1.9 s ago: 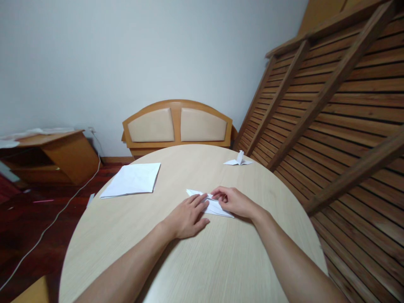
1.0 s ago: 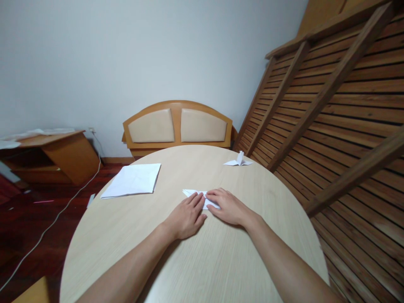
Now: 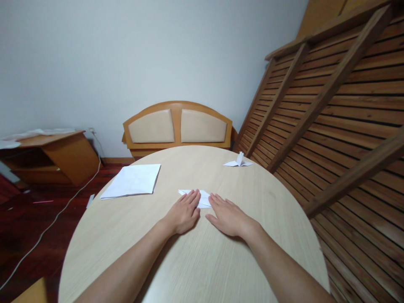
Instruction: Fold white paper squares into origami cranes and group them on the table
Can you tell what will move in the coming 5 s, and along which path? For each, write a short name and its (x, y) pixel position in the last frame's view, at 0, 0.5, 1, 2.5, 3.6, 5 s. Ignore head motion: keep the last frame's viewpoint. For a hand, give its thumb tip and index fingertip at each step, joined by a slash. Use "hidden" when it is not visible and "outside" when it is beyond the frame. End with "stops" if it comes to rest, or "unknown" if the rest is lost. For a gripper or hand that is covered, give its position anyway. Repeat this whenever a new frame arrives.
left hand: (199, 209)/(201, 194) (197, 208)/(199, 194) (198, 208)/(198, 193) (199, 202)/(195, 206) (199, 211)/(208, 202) (198, 205)/(201, 204)
right hand: (206, 215)/(207, 199) (202, 211)/(199, 196) (210, 202)/(205, 202) (207, 203)/(202, 204) (209, 194)/(216, 203) (211, 205)/(210, 208)

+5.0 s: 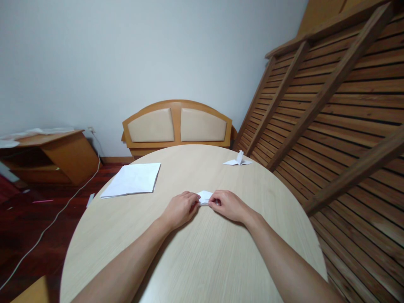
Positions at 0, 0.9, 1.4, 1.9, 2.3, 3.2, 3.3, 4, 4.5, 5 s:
partly folded white origami paper: (205, 199) (201, 193) (198, 190) (200, 189) (200, 189) (210, 199) (211, 201) (205, 198) stops
left hand: (198, 204)/(201, 203) (194, 204)/(204, 199) (199, 210)/(195, 194) (201, 208)/(203, 193) (201, 208)/(203, 196) (206, 217)/(214, 208) (206, 218)/(213, 208) (204, 214)/(209, 203) (204, 211)/(200, 196) (205, 210)/(204, 194)
right hand: (211, 203)/(210, 207) (206, 201)/(201, 199) (197, 217)/(198, 193) (199, 217)/(198, 192) (208, 206)/(210, 191) (213, 193)/(211, 194) (213, 193)/(210, 195) (209, 200)/(203, 198) (209, 202)/(202, 194) (209, 204)/(202, 195)

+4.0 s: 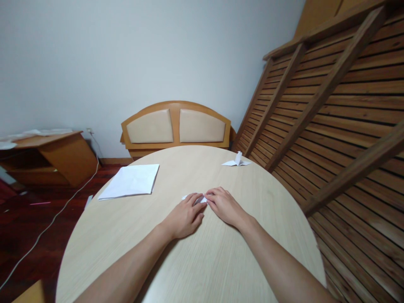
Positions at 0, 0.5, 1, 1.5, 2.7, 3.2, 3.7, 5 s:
left hand: (202, 215)/(208, 204) (202, 212)/(199, 197) (204, 212)/(203, 195) (204, 212)/(203, 196) (198, 205)/(204, 199) (198, 203)/(200, 203) (196, 204)/(199, 203) (197, 192)/(192, 192)
right hand: (207, 201)/(202, 199) (207, 203)/(200, 195) (207, 205)/(201, 196) (204, 209)/(206, 192) (202, 205)/(198, 202) (202, 203)/(200, 204) (203, 203)/(199, 203) (204, 192)/(202, 192)

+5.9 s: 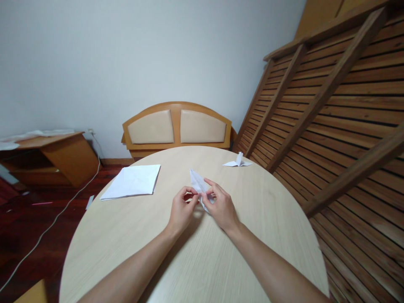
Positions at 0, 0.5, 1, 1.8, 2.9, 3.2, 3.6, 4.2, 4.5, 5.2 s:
partly folded white origami paper: (201, 189) (199, 185) (200, 193) (203, 202) (206, 212) (206, 212) (205, 209) (204, 210) (198, 199) (197, 195)
left hand: (200, 195)/(197, 195) (199, 192)/(195, 188) (197, 191)/(193, 189) (205, 197)/(202, 193) (210, 205)/(207, 207) (210, 206)/(204, 209) (208, 204)/(204, 207) (208, 206)/(204, 207) (201, 193)/(197, 193) (200, 192)/(191, 194)
right hand: (204, 194)/(204, 197) (200, 196)/(198, 192) (202, 194)/(201, 189) (203, 194)/(209, 197) (205, 196)/(208, 192) (212, 186)/(209, 186) (219, 181)/(210, 182) (223, 178)/(219, 181) (206, 193)/(203, 188) (198, 213)/(198, 203)

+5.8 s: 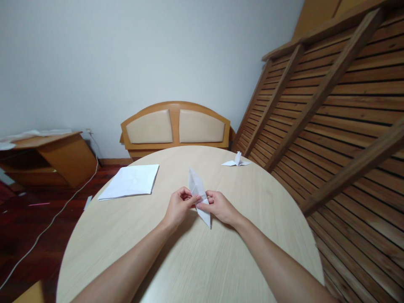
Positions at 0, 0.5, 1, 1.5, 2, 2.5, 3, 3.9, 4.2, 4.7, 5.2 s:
partly folded white origami paper: (201, 199) (197, 195) (199, 199) (202, 202) (200, 204) (204, 202) (202, 197) (202, 201) (202, 205) (201, 207) (199, 207)
left hand: (203, 195)/(192, 198) (196, 189)/(187, 193) (199, 193)/(190, 196) (201, 195)/(193, 195) (199, 196)/(199, 195) (198, 200)/(201, 195) (198, 198)/(199, 198) (202, 195)/(197, 197) (202, 195)/(197, 200) (201, 195)/(197, 197) (198, 192)/(190, 195)
right hand: (196, 207)/(197, 202) (199, 214)/(203, 209) (203, 200)/(201, 198) (203, 198)/(206, 191) (206, 203)/(200, 197) (207, 199)/(203, 197) (206, 196)/(204, 198) (202, 196)/(205, 190) (203, 192)/(207, 197) (203, 194)/(203, 189) (200, 203)/(199, 199)

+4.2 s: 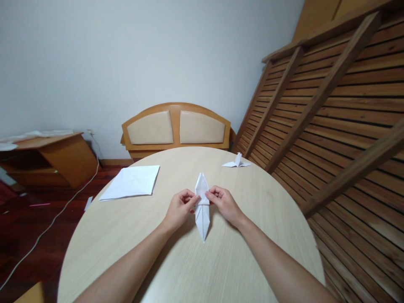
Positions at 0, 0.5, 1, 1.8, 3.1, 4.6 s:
partly folded white origami paper: (203, 206) (201, 207) (199, 208) (202, 199) (202, 193) (203, 200)
left hand: (202, 196)/(197, 201) (201, 196)/(197, 198) (198, 193)/(191, 195) (202, 200)/(200, 193) (199, 197)/(202, 191) (200, 196)/(200, 198)
right hand: (204, 193)/(207, 198) (203, 195)/(204, 190) (200, 204)/(199, 200) (203, 201)/(201, 191) (204, 195)/(202, 191) (204, 199)/(201, 191)

